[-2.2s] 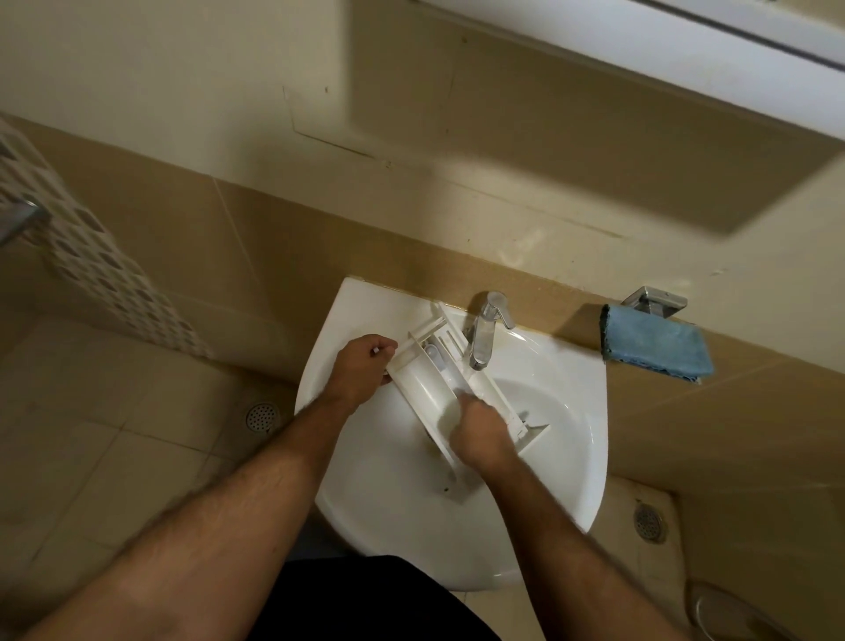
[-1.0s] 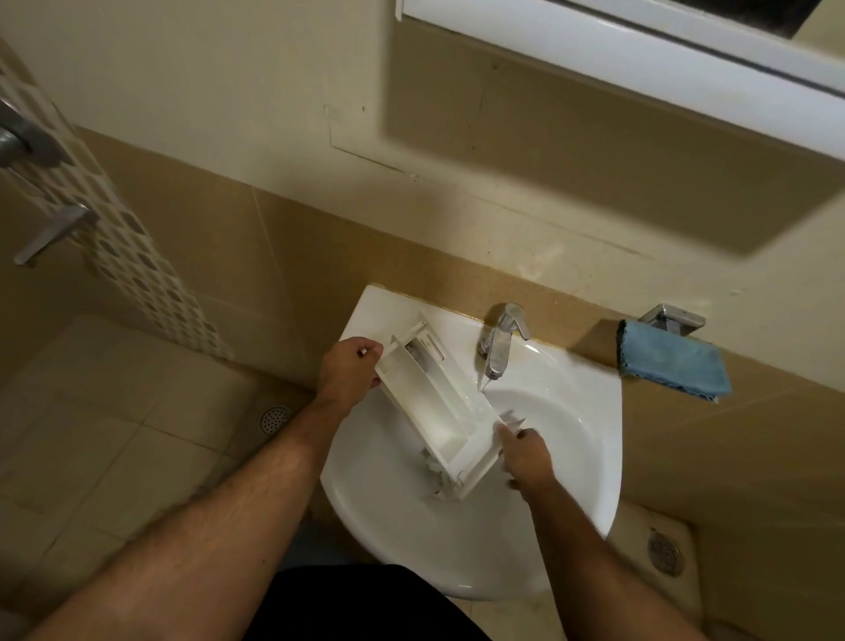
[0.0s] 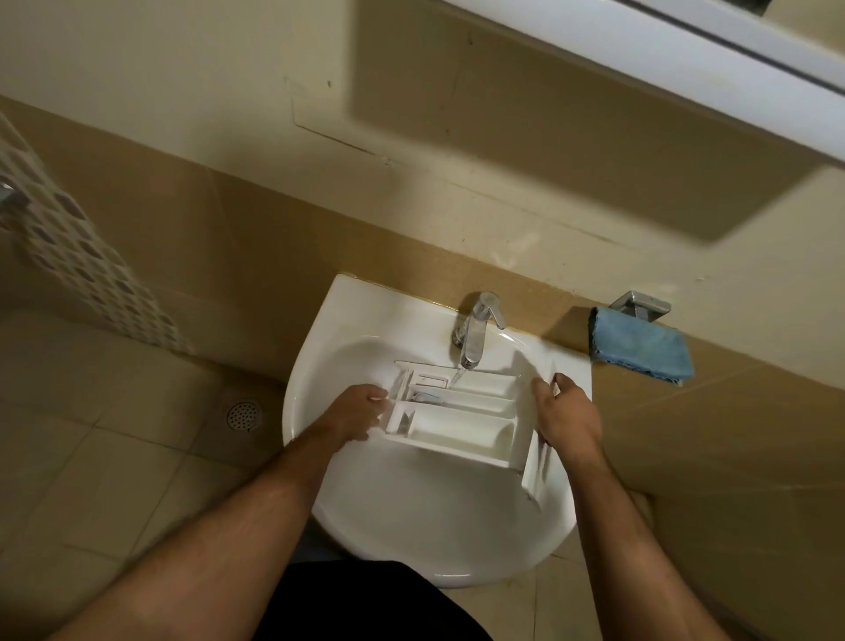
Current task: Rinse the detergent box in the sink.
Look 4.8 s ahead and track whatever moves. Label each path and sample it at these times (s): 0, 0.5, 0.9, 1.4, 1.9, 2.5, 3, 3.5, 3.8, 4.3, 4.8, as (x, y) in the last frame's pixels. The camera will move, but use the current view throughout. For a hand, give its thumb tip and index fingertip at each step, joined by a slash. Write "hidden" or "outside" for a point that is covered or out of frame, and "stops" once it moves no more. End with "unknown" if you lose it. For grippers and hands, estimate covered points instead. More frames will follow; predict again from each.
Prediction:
white plastic detergent drawer: (462, 416) (504, 426) (506, 425) (480, 421) (436, 402) (401, 379) (416, 378) (412, 418) (432, 439) (446, 439) (452, 429)
left hand: (384, 401)/(387, 396) (453, 396)/(441, 366) (448, 377)/(438, 368) (424, 367)/(425, 361) (384, 344)/(385, 336) (355, 305)/(359, 311) (368, 296)/(373, 306) (355, 309)/(359, 343) (410, 355)/(405, 385) (436, 382)/(433, 392) (419, 393)/(431, 391)
right hand: (542, 379)/(546, 394) (564, 378)/(576, 391) (586, 382)/(589, 394) (568, 399)/(566, 395) (517, 390)/(516, 387) (485, 368)/(475, 392) (486, 361)/(474, 384) (486, 367)/(483, 391) (478, 366)/(465, 377) (483, 363)/(475, 369) (480, 379)/(499, 390)

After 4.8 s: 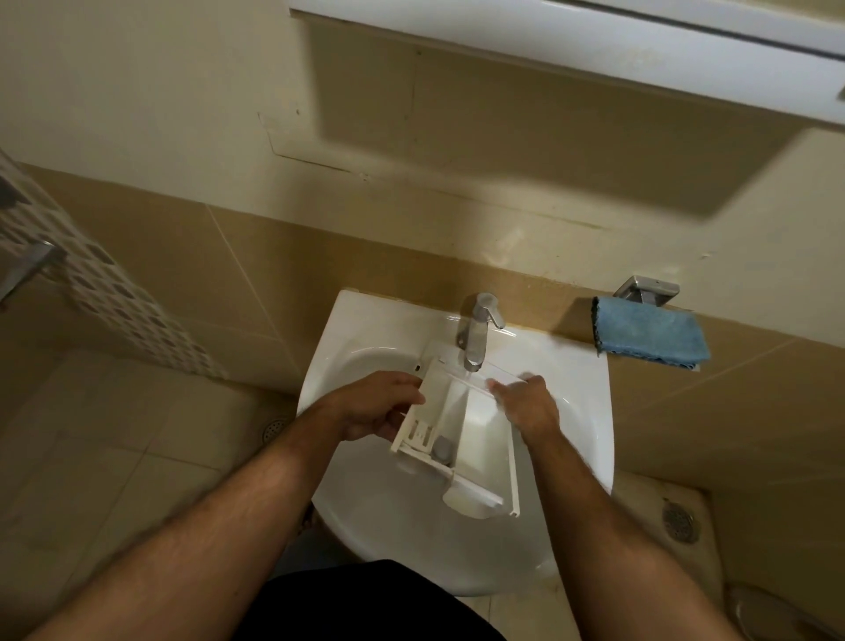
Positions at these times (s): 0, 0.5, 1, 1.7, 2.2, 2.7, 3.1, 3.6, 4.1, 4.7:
white plastic detergent drawer: (461, 434) (450, 403) (409, 402) (403, 396) (439, 424) (471, 440) (498, 447) (520, 438) (516, 438) (519, 428)
left hand: (420, 400)/(434, 397) (408, 386)/(424, 379) (370, 379)/(381, 383) (365, 370)/(371, 373) (403, 385)/(408, 399) (428, 409)/(435, 416) (417, 389)/(422, 388) (455, 385)/(463, 385) (461, 371)/(458, 387) (444, 351)/(460, 363)
right hand: (487, 381)/(510, 391) (481, 369)/(489, 359) (458, 383)/(454, 381) (467, 378)/(454, 386) (491, 393)/(485, 395) (500, 442)/(494, 437) (525, 442)/(522, 439) (533, 452)/(541, 455) (556, 382)/(527, 423) (541, 389)/(547, 403)

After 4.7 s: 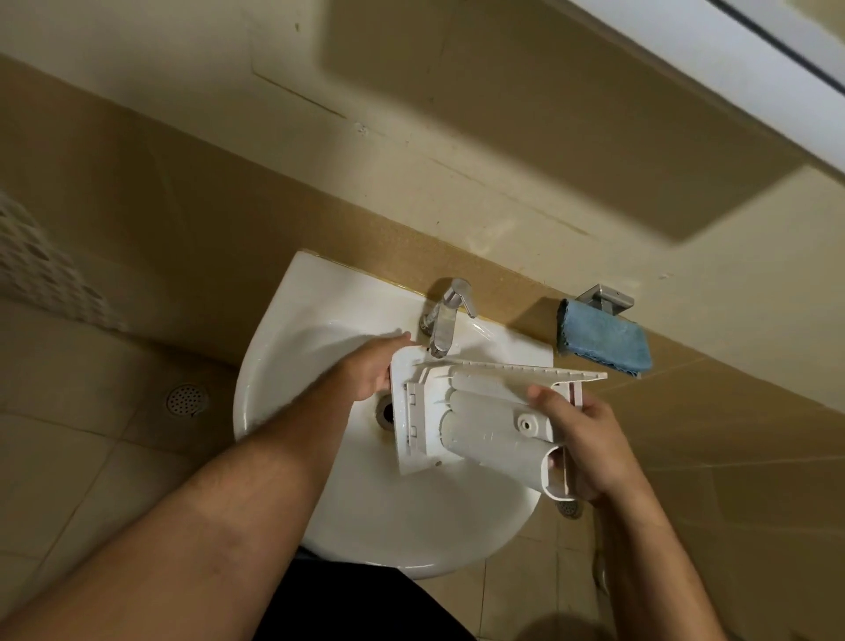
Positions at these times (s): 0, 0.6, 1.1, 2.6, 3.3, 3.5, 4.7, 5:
white plastic detergent drawer: (483, 419) (485, 413) (485, 408) (463, 379) (409, 381) (430, 378) (431, 415) (428, 437)
left hand: (409, 333)/(421, 347) (418, 365)/(421, 368) (414, 373)/(417, 376) (393, 358)/(399, 359) (351, 351)/(358, 352) (366, 356)/(370, 360) (353, 342)/(378, 379) (338, 348)/(364, 394)
right hand: (525, 386)/(520, 398) (528, 371)/(519, 383) (546, 362)/(557, 375) (557, 381)/(534, 386) (475, 393)/(454, 407) (510, 385)/(488, 390) (508, 429)/(494, 409) (517, 437)/(499, 417)

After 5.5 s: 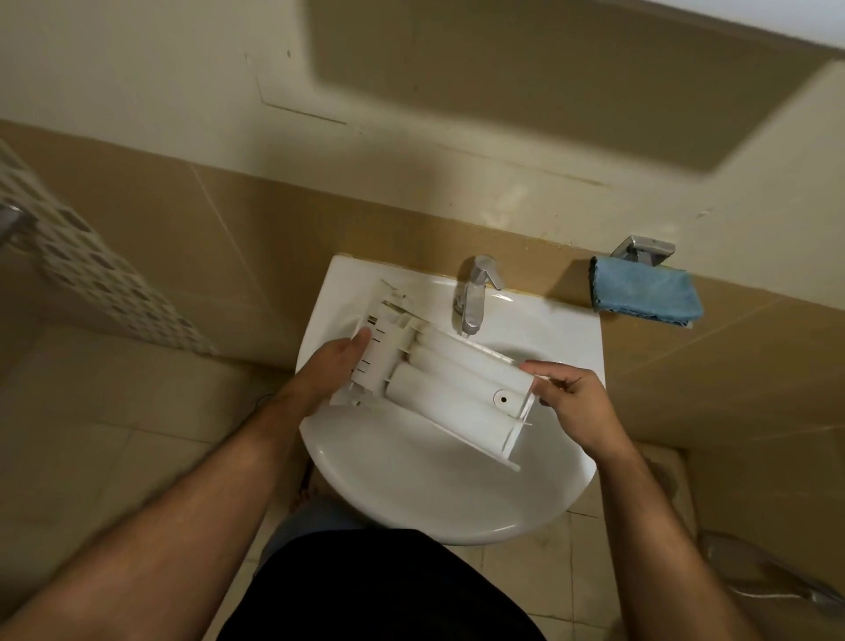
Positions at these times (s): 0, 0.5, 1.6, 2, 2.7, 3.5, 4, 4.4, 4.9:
white plastic detergent drawer: (442, 383) (457, 375) (461, 368) (459, 361) (437, 351) (452, 337) (475, 340) (464, 340) (466, 341)
left hand: (369, 327)/(380, 355) (416, 336)/(400, 367) (407, 320)/(393, 325) (407, 319)/(391, 327) (382, 309)/(364, 320) (391, 320)/(383, 327) (417, 328)/(408, 331) (404, 327)/(397, 333) (406, 330)/(400, 338)
right hand: (533, 381)/(520, 366) (492, 361)/(495, 356) (424, 361)/(439, 328) (434, 360)/(445, 326) (475, 366)/(500, 341) (424, 376)/(449, 340) (434, 388)/(440, 341) (450, 395)/(475, 346) (449, 413)/(461, 361)

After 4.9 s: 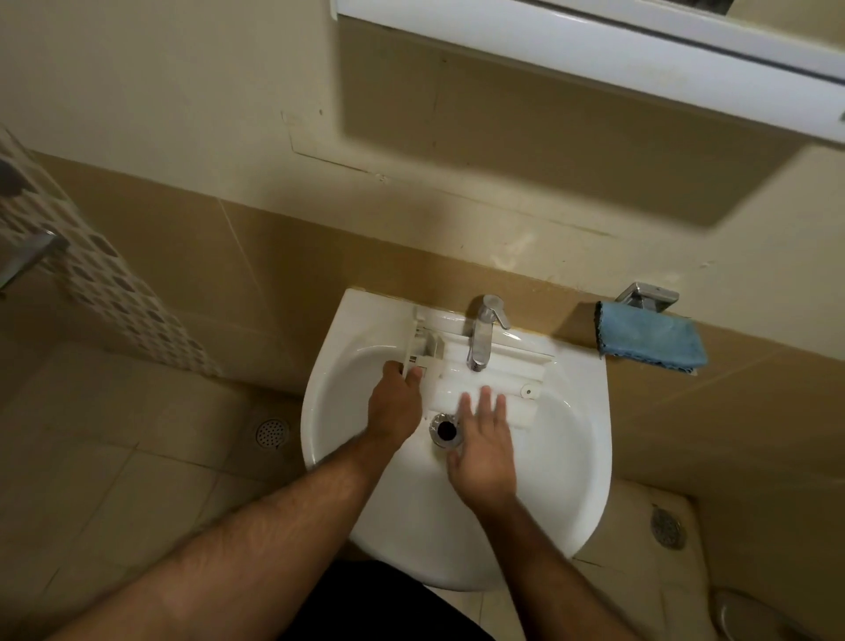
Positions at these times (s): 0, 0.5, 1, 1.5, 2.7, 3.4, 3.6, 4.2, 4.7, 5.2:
white plastic detergent drawer: (473, 378) (456, 374) (425, 371) (435, 369) (457, 388) (466, 405) (468, 408) (467, 397) (464, 412) (454, 412)
left hand: (415, 365)/(408, 373) (394, 361)/(388, 371) (367, 358)/(362, 367) (381, 363)/(386, 352) (387, 402)/(403, 373) (390, 426)/(409, 392) (394, 450)/(408, 412) (387, 363)/(409, 411) (414, 391)/(413, 402) (401, 393)/(404, 387)
right hand: (453, 450)/(466, 398) (498, 404)/(521, 419) (467, 386)/(457, 414) (440, 374)/(434, 389) (566, 385)/(521, 425) (537, 396)/(531, 417) (551, 393)/(545, 406) (533, 410)/(547, 395) (540, 393)/(541, 365) (505, 356)/(494, 348)

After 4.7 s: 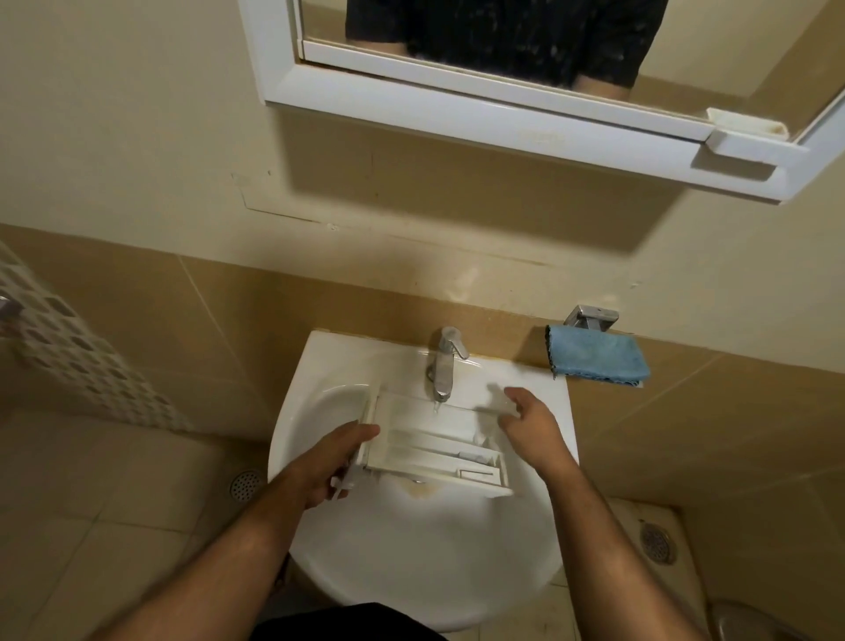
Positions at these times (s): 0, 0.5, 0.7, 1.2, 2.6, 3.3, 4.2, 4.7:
white plastic detergent drawer: (430, 444) (420, 445) (417, 446) (409, 449) (423, 369) (422, 327) (402, 353) (394, 363)
left hand: (378, 428)/(380, 439) (366, 431)/(370, 424) (362, 435)/(372, 425) (376, 437)/(376, 380) (363, 377)/(342, 392) (358, 351)/(357, 344) (346, 375)/(328, 400) (339, 379)/(323, 410)
right hand: (501, 418)/(501, 390) (464, 385)/(455, 378) (474, 403)/(462, 372) (449, 443)/(442, 432) (482, 406)/(479, 394) (501, 386)/(496, 367) (473, 414)/(458, 408) (463, 423)/(451, 406)

